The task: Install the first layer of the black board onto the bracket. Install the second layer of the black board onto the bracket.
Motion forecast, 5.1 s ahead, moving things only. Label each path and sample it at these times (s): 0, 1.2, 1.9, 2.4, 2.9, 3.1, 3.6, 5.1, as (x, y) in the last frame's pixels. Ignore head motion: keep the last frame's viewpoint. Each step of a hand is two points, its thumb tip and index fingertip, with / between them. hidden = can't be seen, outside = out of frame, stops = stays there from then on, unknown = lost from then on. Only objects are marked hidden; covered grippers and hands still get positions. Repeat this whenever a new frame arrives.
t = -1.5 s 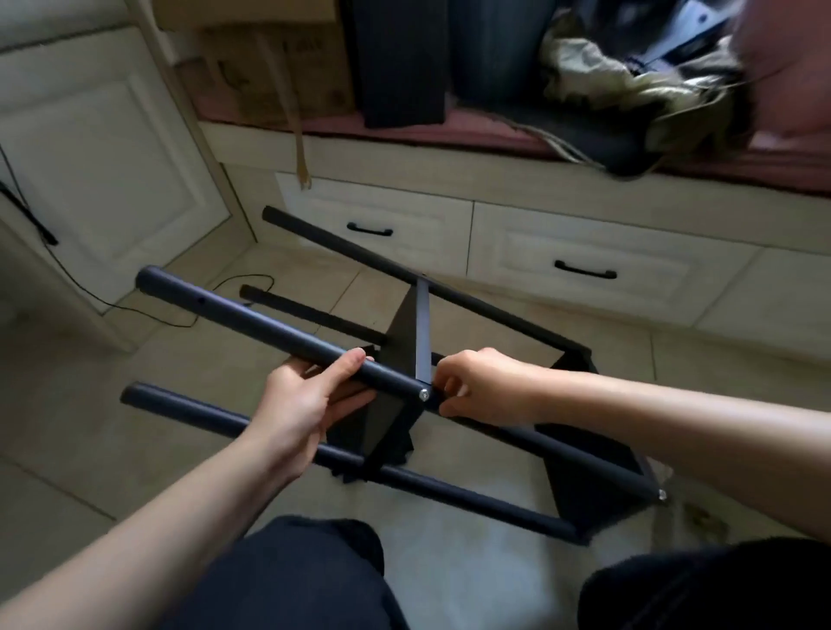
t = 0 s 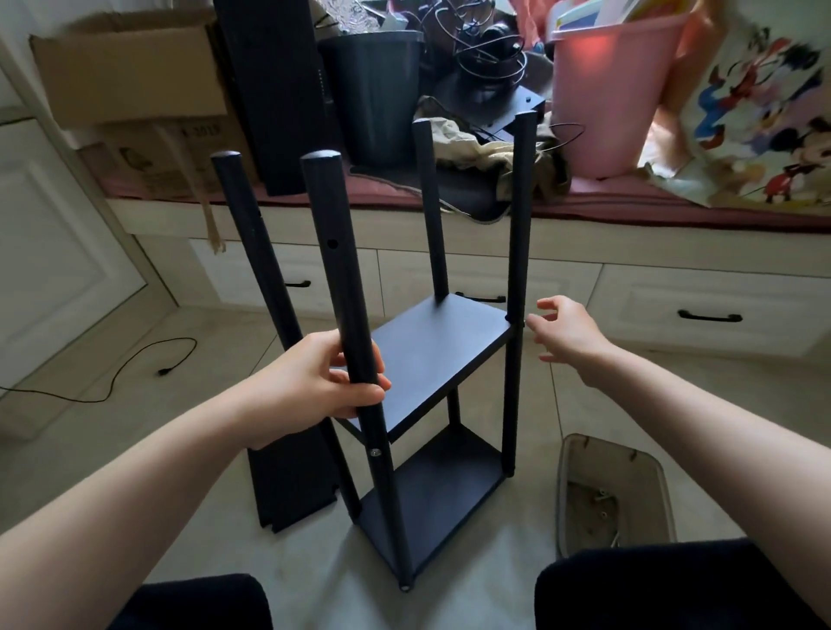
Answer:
black four-post shelf rack: (422, 361) (464, 353) (453, 355) (452, 359) (474, 357) stops
black board with notched corners: (292, 470) (292, 470) (292, 470) (292, 470) (292, 470) (292, 470) (292, 470) (239, 446)
left hand: (376, 396)/(375, 376) (372, 355)/(374, 324) (348, 354)/(349, 317) (338, 362)/(336, 341) (245, 430)/(245, 429) (200, 450)/(206, 450) (236, 511)/(237, 504) (206, 447)/(205, 461)
right hand: (529, 315)/(537, 304) (590, 322)/(593, 302) (572, 357)/(590, 340) (573, 383)/(584, 408) (434, 463)/(445, 478) (355, 486)/(363, 498) (322, 488)/(334, 488) (272, 461)/(275, 466)

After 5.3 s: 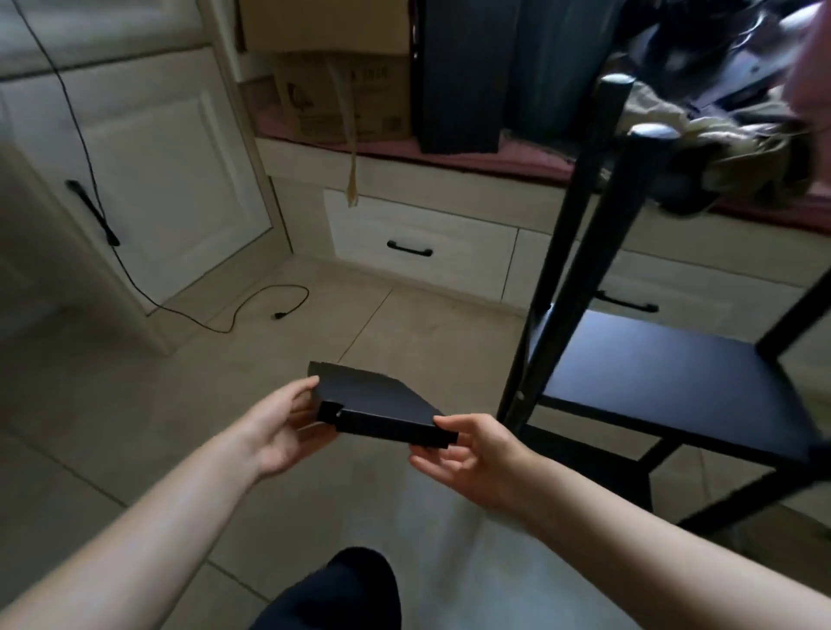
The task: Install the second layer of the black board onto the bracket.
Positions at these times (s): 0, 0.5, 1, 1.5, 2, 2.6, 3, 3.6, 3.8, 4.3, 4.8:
black board with notched corners: (378, 403) (415, 386) (598, 381) (813, 235) outside (770, 140) (753, 156) (757, 161) (770, 148) (745, 169) (732, 173)
left hand: (323, 382)/(335, 400) (249, 312)/(298, 357) (363, 285)/(398, 341) (593, 129)/(530, 177) outside (652, 44)/(632, 81) (635, 67)/(613, 110) (629, 74)/(598, 118) (646, 57)/(637, 95) (628, 85)/(617, 115) (619, 93)/(614, 110)
right hand: (426, 431)/(420, 435) (627, 458)/(582, 457) outside outside outside outside outside outside outside outside outside

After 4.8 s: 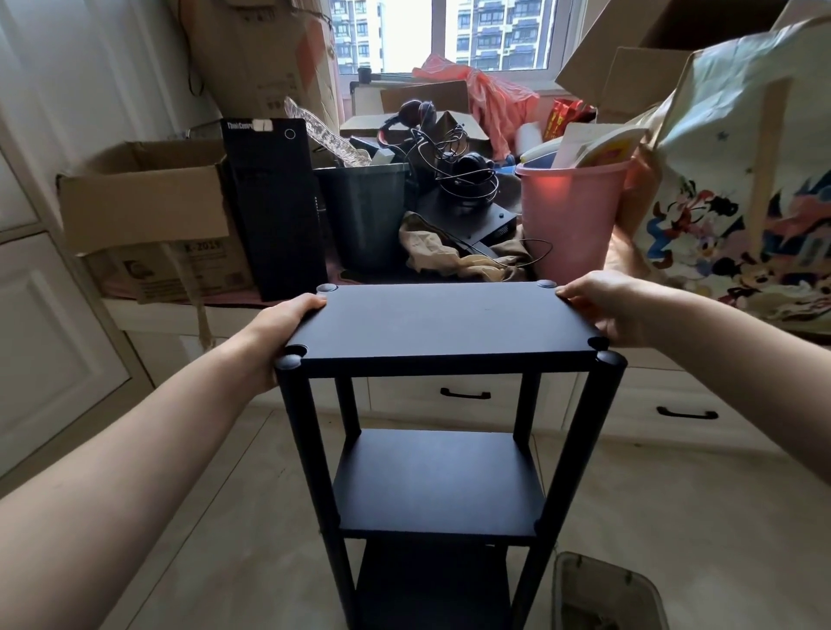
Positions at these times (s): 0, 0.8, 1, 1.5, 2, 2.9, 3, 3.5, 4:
black board with notched corners: (441, 323) (441, 330) (441, 331) (440, 334) (440, 343) (441, 360) (441, 361) (442, 362) (421, 360)
left hand: (325, 297)/(337, 300) (326, 306)/(334, 325) (327, 307)/(334, 325) (337, 306)/(347, 323) (339, 315)/(347, 332) (323, 336)/(349, 349) (309, 344)/(332, 365) (318, 367)/(327, 394) (300, 369)/(318, 398)
right hand: (557, 296)/(551, 302) (553, 300)/(544, 308) (556, 302)/(542, 305) (548, 300)/(534, 316) (546, 310)/(537, 327) (541, 316)/(536, 342) (541, 312)/(535, 343) (605, 365)/(570, 393) (555, 370)/(560, 407)

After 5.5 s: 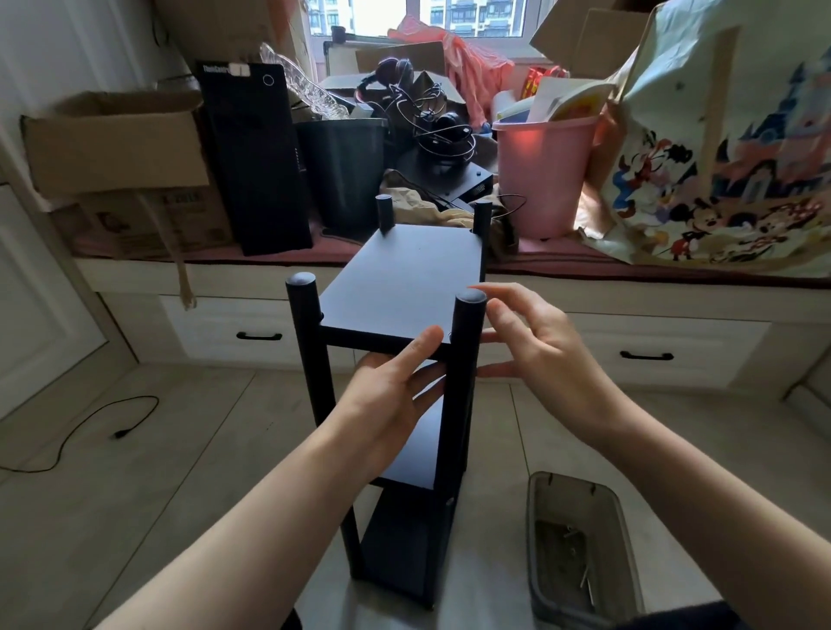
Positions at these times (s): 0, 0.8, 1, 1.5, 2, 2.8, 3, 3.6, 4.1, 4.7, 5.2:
black four-post shelf rack: (413, 455) (455, 445) (456, 447) (457, 447) (467, 446) (439, 421) (443, 418) (373, 398) (388, 397) stops
black board with notched corners: (405, 282) (442, 280) (442, 282) (445, 280) (452, 281) (448, 281) (450, 281) (403, 280) (404, 282) (411, 277) (412, 276)
left hand: (437, 329)/(453, 333) (497, 329)/(502, 321) (493, 336)/(497, 323) (501, 331)/(507, 318) (525, 342)/(517, 322) (375, 283)/(394, 319) (393, 305)/(405, 314) (464, 313)/(470, 331) (480, 313)/(488, 332) (485, 309)/(488, 325) (491, 318)/(495, 334)
right hand: (486, 301)/(464, 292) (530, 313)/(521, 300) (529, 313)/(522, 301) (532, 313)/(525, 304) (542, 319)/(536, 303) (521, 334)/(519, 310) (527, 328)/(523, 306) (512, 314)/(504, 288) (500, 308)/(498, 288) (546, 268)/(542, 267) (513, 297)/(523, 284)

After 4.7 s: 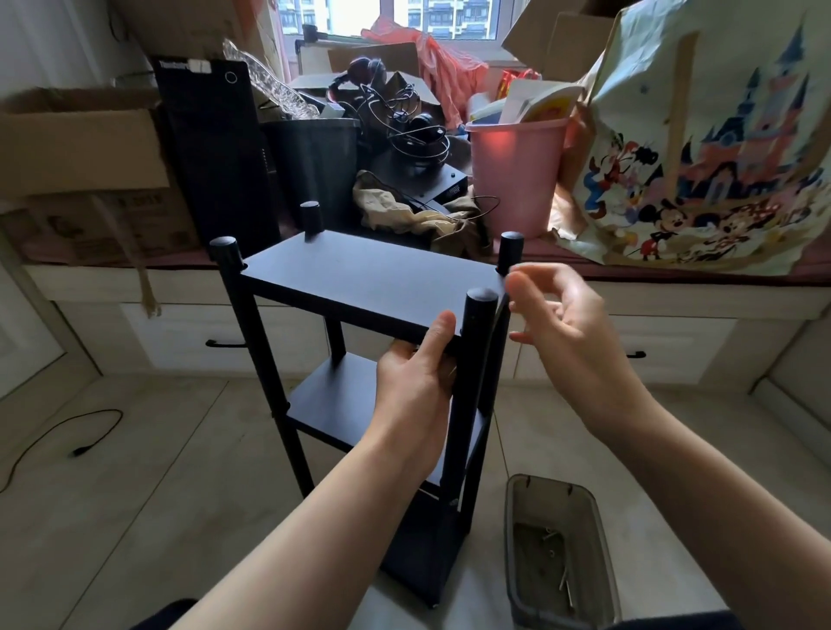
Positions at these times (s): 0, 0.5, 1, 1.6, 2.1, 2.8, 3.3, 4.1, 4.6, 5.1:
black four-post shelf rack: (356, 408) (354, 406) (368, 416) (386, 404) (391, 417) (390, 419) (397, 418) (380, 461) stops
black board with notched corners: (374, 283) (374, 282) (371, 281) (386, 271) (388, 284) (380, 288) (381, 285) (366, 278) stops
left hand: (450, 316)/(455, 331) (455, 325)/(461, 341) (237, 266)/(199, 290) (267, 282)/(245, 244) (240, 286)/(273, 304) (284, 303)/(284, 319) (349, 326)/(357, 322) (388, 315)/(397, 301) (387, 321)/(396, 311) (388, 321)/(391, 311)
right hand: (509, 273)/(507, 271) (479, 302)/(490, 288) (459, 317)/(440, 306) (510, 276)/(499, 272) (519, 253)/(520, 270) (479, 289)/(482, 319) (484, 261)/(464, 300) (440, 263)/(422, 281) (417, 320)/(415, 303) (456, 282)/(430, 271)

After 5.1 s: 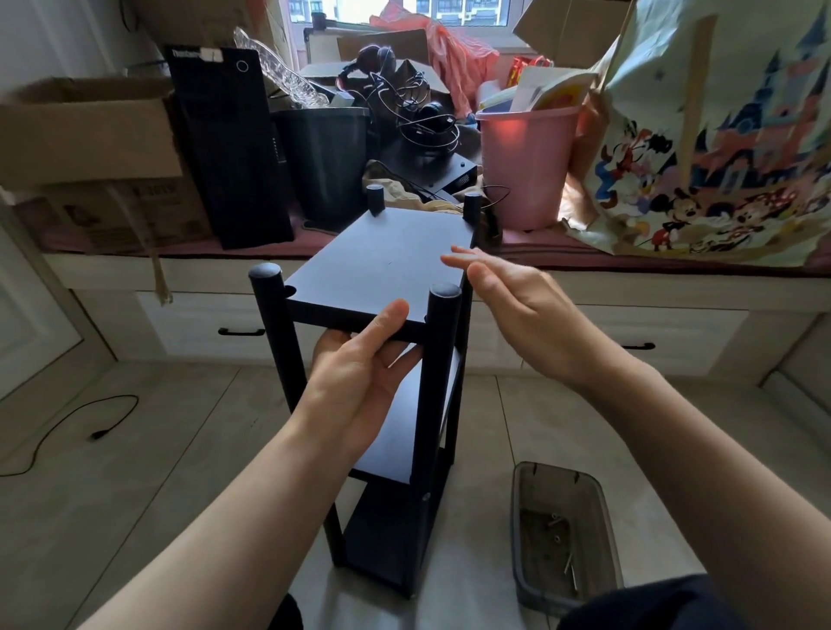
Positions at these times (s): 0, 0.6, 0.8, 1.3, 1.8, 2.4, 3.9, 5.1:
black board with notched corners: (384, 266) (384, 266) (382, 281) (386, 273) (390, 275) (405, 287) (402, 296) (396, 274)
left hand: (402, 305)/(404, 296) (399, 309)/(404, 291) (396, 312)/(406, 298) (398, 314)/(406, 300) (404, 323)/(406, 306) (416, 333)/(414, 327) (422, 340)/(413, 345) (421, 322)/(416, 326)
right hand: (468, 266)/(442, 256) (438, 249)/(434, 247) (437, 265)/(429, 264) (435, 252)/(432, 257) (502, 288)/(483, 307) (533, 535)/(530, 544) (479, 606)/(473, 595) (481, 451)/(489, 464)

